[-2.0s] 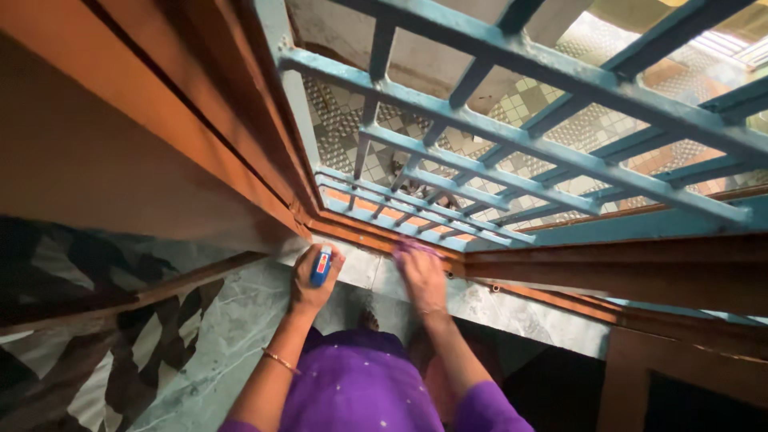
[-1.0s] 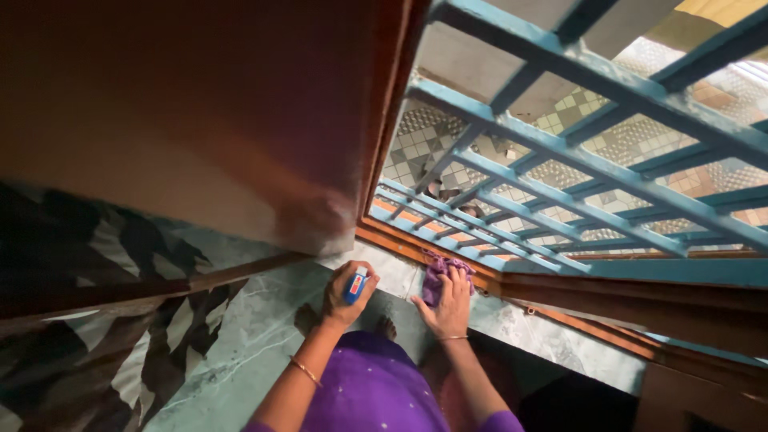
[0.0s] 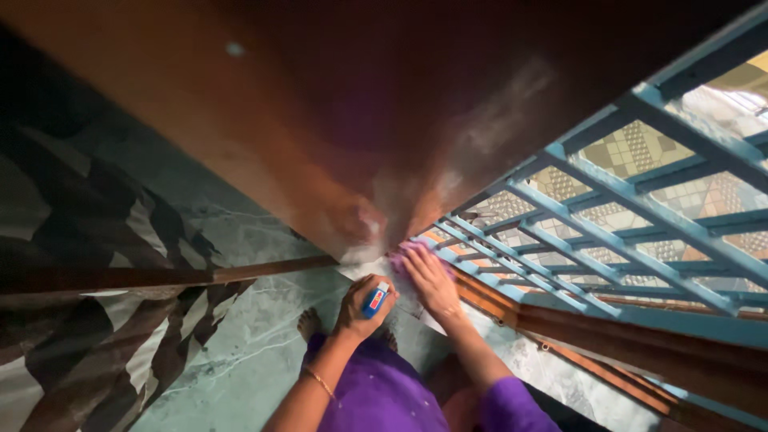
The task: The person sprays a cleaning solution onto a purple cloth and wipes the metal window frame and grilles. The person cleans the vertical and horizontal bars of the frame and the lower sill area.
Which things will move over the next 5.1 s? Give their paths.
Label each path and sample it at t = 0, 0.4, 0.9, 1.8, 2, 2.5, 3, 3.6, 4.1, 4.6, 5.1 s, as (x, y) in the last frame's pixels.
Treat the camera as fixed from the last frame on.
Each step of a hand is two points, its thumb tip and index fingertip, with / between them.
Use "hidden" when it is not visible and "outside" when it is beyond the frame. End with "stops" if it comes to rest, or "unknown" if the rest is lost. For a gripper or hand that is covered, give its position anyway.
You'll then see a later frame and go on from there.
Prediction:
spray bottle with blue trigger head: (374, 301) (379, 300) (380, 300) (394, 291) (397, 286) (389, 274) (450, 302) (479, 325) (386, 295) (375, 293) (376, 289)
purple cloth: (415, 259) (427, 271) (408, 257) (465, 291) (469, 298) (467, 301) (477, 301) (481, 303) (416, 246) (408, 242) (407, 258)
left hand: (394, 294)/(387, 289) (400, 292)/(391, 285) (401, 290)/(394, 285) (414, 287)/(407, 280) (419, 298)/(414, 278) (415, 264)/(401, 267) (471, 301)/(454, 293) (506, 320)/(497, 303) (412, 286)/(402, 275) (402, 285)/(395, 273) (403, 284)/(396, 272)
right hand: (418, 278)/(408, 257) (433, 296)/(428, 270) (404, 271)/(400, 249) (462, 307)/(463, 280) (472, 322)/(471, 286) (451, 341)/(468, 295) (446, 351)/(470, 296) (452, 332)/(472, 300) (413, 263)/(408, 241) (402, 258)/(406, 229) (403, 279)/(403, 246)

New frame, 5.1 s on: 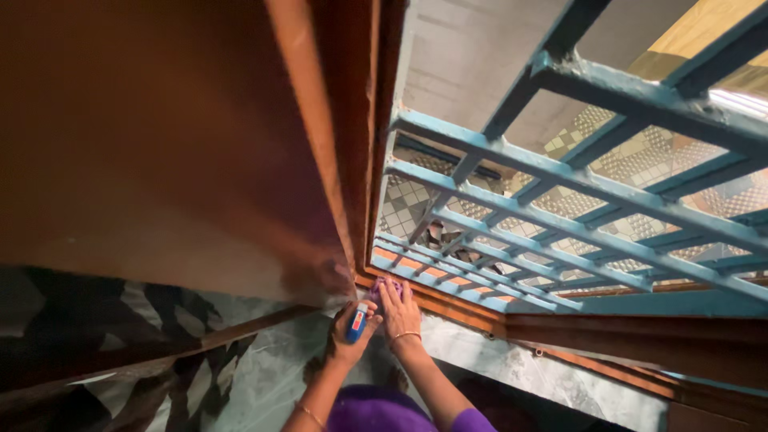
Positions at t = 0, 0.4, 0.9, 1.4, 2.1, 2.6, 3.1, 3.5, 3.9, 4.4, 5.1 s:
spray bottle with blue trigger head: (356, 325) (360, 321) (365, 320) (364, 322) (389, 320) (400, 319) (400, 322) (400, 323) (414, 318) (437, 329) (441, 329)
purple cloth: (386, 289) (384, 280) (404, 269) (403, 270) (440, 280) (438, 288) (457, 291) (461, 317) (460, 313) (481, 307) (482, 333)
left hand: (382, 315)/(373, 305) (384, 314)/(376, 303) (388, 311)/(379, 303) (389, 314)/(379, 307) (416, 316)/(405, 303) (425, 318)/(417, 304) (426, 320)/(416, 306) (425, 321)/(416, 308) (440, 317)/(429, 303) (461, 333)/(453, 318) (466, 331)/(457, 316)
right hand: (386, 310)/(380, 279) (382, 301)/(379, 274) (398, 284)/(401, 263) (400, 284)/(403, 262) (429, 289)/(431, 268) (420, 299)/(428, 270) (448, 295)/(454, 285) (443, 317)/(446, 295) (445, 323)/(445, 299) (468, 313)/(471, 295) (479, 339)/(483, 315)

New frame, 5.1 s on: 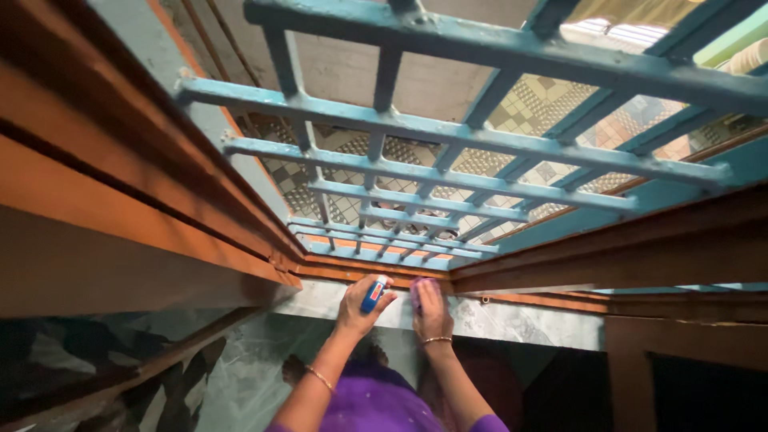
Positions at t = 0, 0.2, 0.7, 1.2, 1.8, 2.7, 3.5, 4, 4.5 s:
spray bottle with blue trigger head: (373, 296) (373, 296) (371, 299) (405, 298) (388, 290) (389, 299) (439, 288) (418, 294) (414, 306)
purple cloth: (422, 292) (437, 263) (433, 265) (420, 316) (472, 273) (446, 265) (480, 284) (487, 269) (486, 272)
left hand: (397, 293)/(387, 281) (397, 294)/(387, 281) (396, 297)/(386, 283) (428, 301)/(422, 294) (413, 291)/(407, 281) (415, 304)/(409, 289) (464, 291)/(452, 287) (443, 298)/(435, 291) (439, 307)/(429, 304)
right hand: (422, 298)/(420, 275) (430, 271)/(435, 255) (430, 274)/(432, 258) (420, 323)/(419, 304) (449, 287)/(449, 262) (437, 278)/(440, 255) (462, 305)/(460, 282) (467, 278)/(469, 253) (461, 276)/(469, 256)

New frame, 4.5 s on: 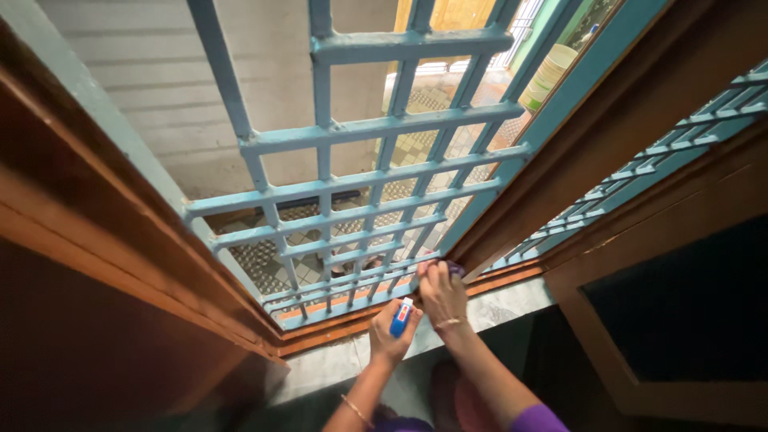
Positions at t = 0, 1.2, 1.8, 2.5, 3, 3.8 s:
spray bottle with blue trigger head: (401, 319) (419, 283) (415, 286) (441, 270) (427, 258) (431, 256)
purple cloth: (442, 270) (479, 224) (471, 215) (469, 231) (480, 214) (464, 250)
left hand: (419, 310)/(411, 313) (442, 271)/(429, 276) (441, 276)/(423, 276) (466, 274)/(449, 250) (453, 259)/(434, 247) (455, 254)/(435, 249)
right hand: (425, 282)/(424, 264) (464, 244)/(455, 222) (460, 243)/(452, 216) (446, 258)/(447, 231) (463, 241)/(458, 213) (452, 270)/(442, 248)

